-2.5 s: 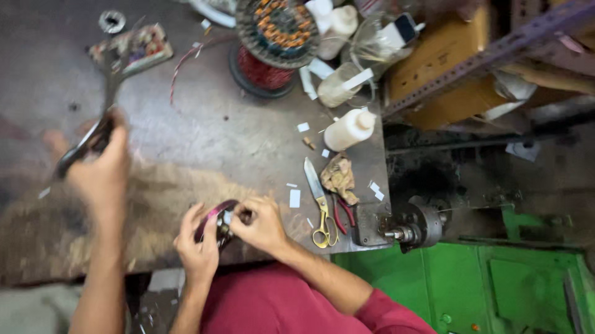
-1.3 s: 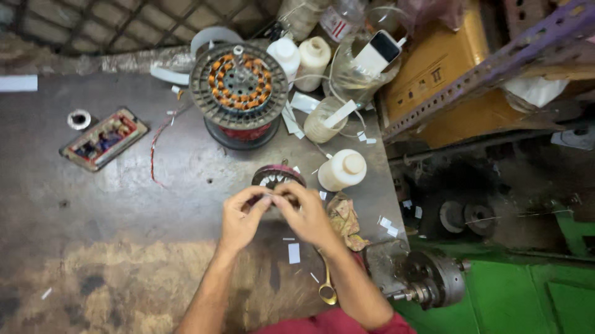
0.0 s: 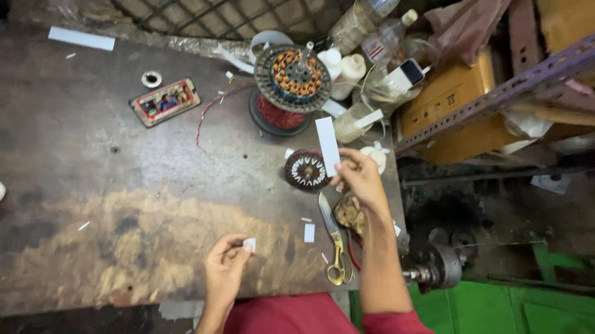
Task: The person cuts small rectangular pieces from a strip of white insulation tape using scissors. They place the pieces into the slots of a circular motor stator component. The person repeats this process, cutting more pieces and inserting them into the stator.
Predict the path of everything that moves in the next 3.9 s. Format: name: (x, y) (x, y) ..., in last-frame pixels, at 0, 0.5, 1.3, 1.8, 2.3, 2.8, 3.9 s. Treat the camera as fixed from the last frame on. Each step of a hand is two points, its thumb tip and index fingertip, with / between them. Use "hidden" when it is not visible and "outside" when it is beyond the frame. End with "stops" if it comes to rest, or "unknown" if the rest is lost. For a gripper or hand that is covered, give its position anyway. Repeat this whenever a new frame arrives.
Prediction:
brass-handled scissors: (335, 238) (335, 238) (335, 238) (335, 238) (349, 253) (308, 326) (311, 275)
wide white insulation strip: (327, 146) (277, 257) (292, 312) (283, 321) (275, 317) (272, 304) (289, 320)
small white insulation template piece: (249, 245) (264, 299) hidden hidden hidden hidden hidden
left hand: (247, 247)/(246, 238) (279, 299)/(276, 298) (291, 322)/(289, 318) (284, 307)/(287, 300) (276, 313)/(278, 313) (275, 297)/(270, 304) (286, 305)/(285, 300)
right hand: (335, 167)/(333, 155) (283, 284)/(283, 261) (300, 317)/(294, 306) (332, 325)/(324, 317) (350, 273)/(354, 274) outside (293, 326)/(297, 303)

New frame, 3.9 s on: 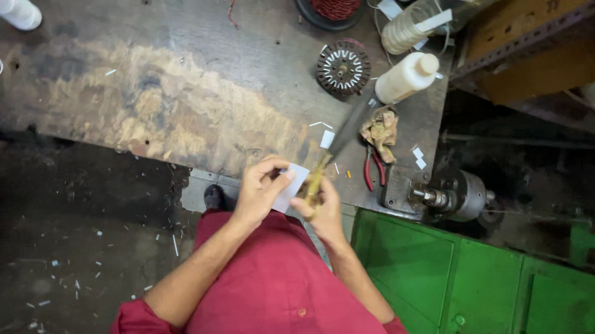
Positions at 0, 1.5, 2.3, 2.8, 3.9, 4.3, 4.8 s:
brass-handled scissors: (324, 162) (315, 194) (349, 168) (317, 211) (325, 225) (335, 224) (347, 207)
wide white insulation strip: (290, 187) (278, 157) (278, 180) (284, 171) (289, 177) (289, 173) (301, 144)
small white insulation template piece: hidden hidden hidden hidden (292, 202) (300, 194) (304, 176)
left hand: (290, 172)/(291, 169) (272, 159)/(274, 163) (273, 177)/(269, 176) (283, 177)/(267, 157) (287, 205)/(288, 199) (294, 198)/(289, 191) (296, 182)/(294, 174)
right hand: (293, 201)/(302, 185) (356, 224)/(316, 226) (341, 190)/(344, 199) (325, 235)/(329, 244) (337, 239)/(338, 250) (346, 240)/(345, 250) (365, 242)/(342, 237)

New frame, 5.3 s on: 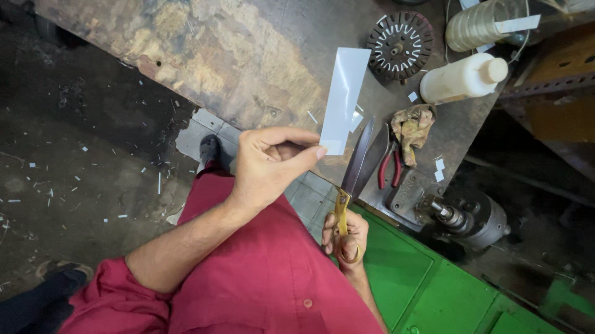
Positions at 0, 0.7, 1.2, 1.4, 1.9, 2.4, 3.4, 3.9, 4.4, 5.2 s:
brass-handled scissors: (344, 195) (328, 191) (325, 191) (325, 190) (327, 192) (330, 192) (333, 183) (330, 182) (325, 178) (325, 175)
wide white insulation strip: (344, 100) (343, 98) (347, 101) (348, 102) (344, 101) (349, 102) (354, 111) (346, 113) (334, 110) (348, 94)
small white insulation template piece: (330, 147) (328, 144) (330, 144) (330, 144) (332, 135) (335, 134) (338, 140) (313, 141) (308, 137) (298, 129)
left hand: (317, 152)/(318, 139) (317, 148)/(318, 136) (319, 149)/(321, 138) (319, 149)/(321, 138) (321, 141)/(322, 130) (325, 138)/(324, 127) (328, 144)/(329, 136) (303, 141)/(308, 127) (311, 143)/(330, 116) (339, 115)/(333, 99)
right hand: (355, 244)/(327, 221) (334, 241)/(316, 219) (318, 229)/(315, 221) (310, 224)/(314, 223) (312, 224)/(317, 222) (316, 226)/(319, 222) (317, 217)/(320, 211) (315, 214)/(317, 214) (313, 211)/(314, 211) (310, 207)/(310, 206)

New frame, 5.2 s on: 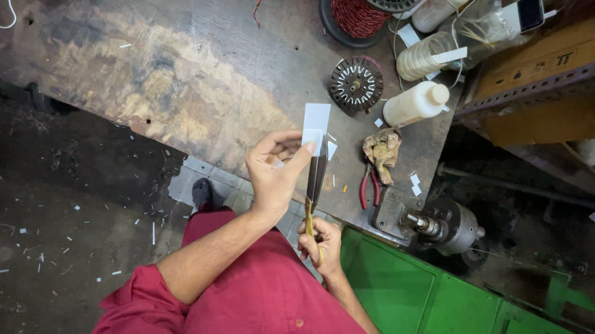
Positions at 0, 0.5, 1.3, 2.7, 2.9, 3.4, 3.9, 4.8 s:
brass-handled scissors: (310, 202) (316, 199) (315, 204) (322, 212) (294, 209) (291, 211) (294, 208) (298, 206)
wide white insulation strip: (315, 129) (326, 147) (317, 150) (291, 154) (282, 165) stops
small white insulation template piece: (277, 164) (287, 179) (278, 163) (278, 172) (273, 175) (262, 182) (251, 189) (259, 181)
left hand: (309, 147)/(302, 136) (316, 163)/(312, 156) (313, 150)/(307, 139) (276, 171)/(280, 168) (262, 174)/(268, 173) (235, 193)/(251, 190) (259, 193)/(258, 183) (258, 182)/(254, 175)
right hand: (300, 234)/(301, 233) (303, 231)/(306, 227) (304, 235)/(307, 240) (316, 238)/(318, 246) (297, 233)/(300, 244) (291, 232)/(295, 244) (298, 230)/(305, 242) (307, 226)/(316, 237)

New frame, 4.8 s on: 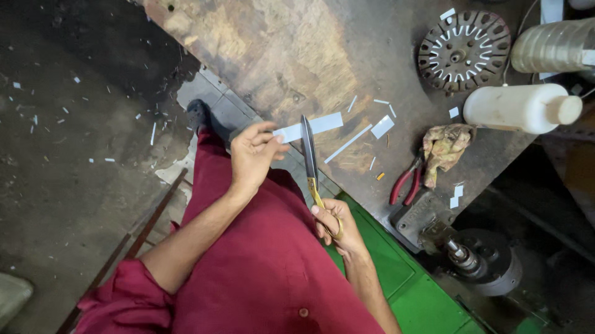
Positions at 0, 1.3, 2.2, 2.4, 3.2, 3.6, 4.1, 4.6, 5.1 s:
brass-handled scissors: (312, 181) (308, 197) (305, 192) (315, 184) (312, 190) (315, 198) (306, 192) (304, 191) (329, 190)
small white insulation template piece: (280, 135) (287, 133) (290, 132) (292, 111) (289, 133) (288, 133) (288, 132) (289, 133) (284, 139)
small white insulation piece: hidden hidden hidden (306, 104) (374, 145) stops
left hand: (279, 138)/(277, 126) (284, 136)/(281, 129) (288, 130)/(286, 123) (288, 117)/(291, 108) (285, 138)/(282, 127) (284, 136)/(282, 127) (285, 135)/(283, 127) (286, 135)/(284, 128) (315, 148)/(325, 140)
right hand: (313, 207)/(317, 222) (316, 227)/(313, 231) (303, 220)/(308, 227) (310, 213)/(312, 222) (311, 215)/(313, 227) (319, 223)/(317, 233) (311, 219)/(308, 226) (300, 219)/(307, 226) (321, 221)/(324, 228)

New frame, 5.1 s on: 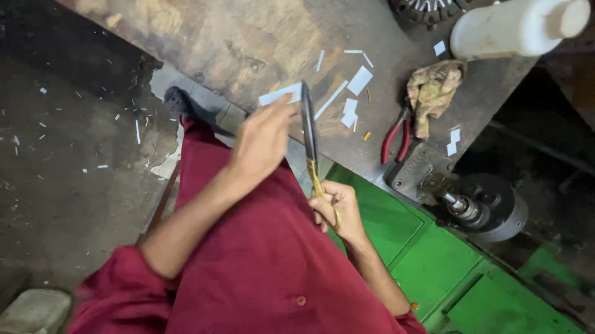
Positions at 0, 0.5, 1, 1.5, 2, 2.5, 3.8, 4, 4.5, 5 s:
brass-handled scissors: (312, 163) (298, 174) (300, 173) (293, 176) (286, 171) (313, 168) (307, 188) (300, 186) (288, 173) (309, 174)
wide white insulation strip: (281, 95) (267, 112) (266, 110) (273, 109) (273, 108) (276, 100) (267, 112) (270, 112) (271, 111) (280, 102)
left hand: (284, 122)/(294, 110) (245, 125)/(241, 111) (247, 120)/(242, 111) (253, 119)/(248, 109) (254, 118)/(249, 109) (300, 120)/(308, 109) (253, 121)/(249, 111) (256, 121)/(252, 110) (255, 119)/(251, 109) (310, 124)/(314, 110)
right hand: (309, 198)/(313, 204) (301, 199)/(310, 212) (308, 200)/(310, 211) (304, 204)/(303, 212) (286, 204)/(294, 209) (309, 202)/(313, 207) (316, 212)/(317, 221) (309, 211)/(311, 218) (288, 204)/(296, 209) (302, 208)/(309, 214)

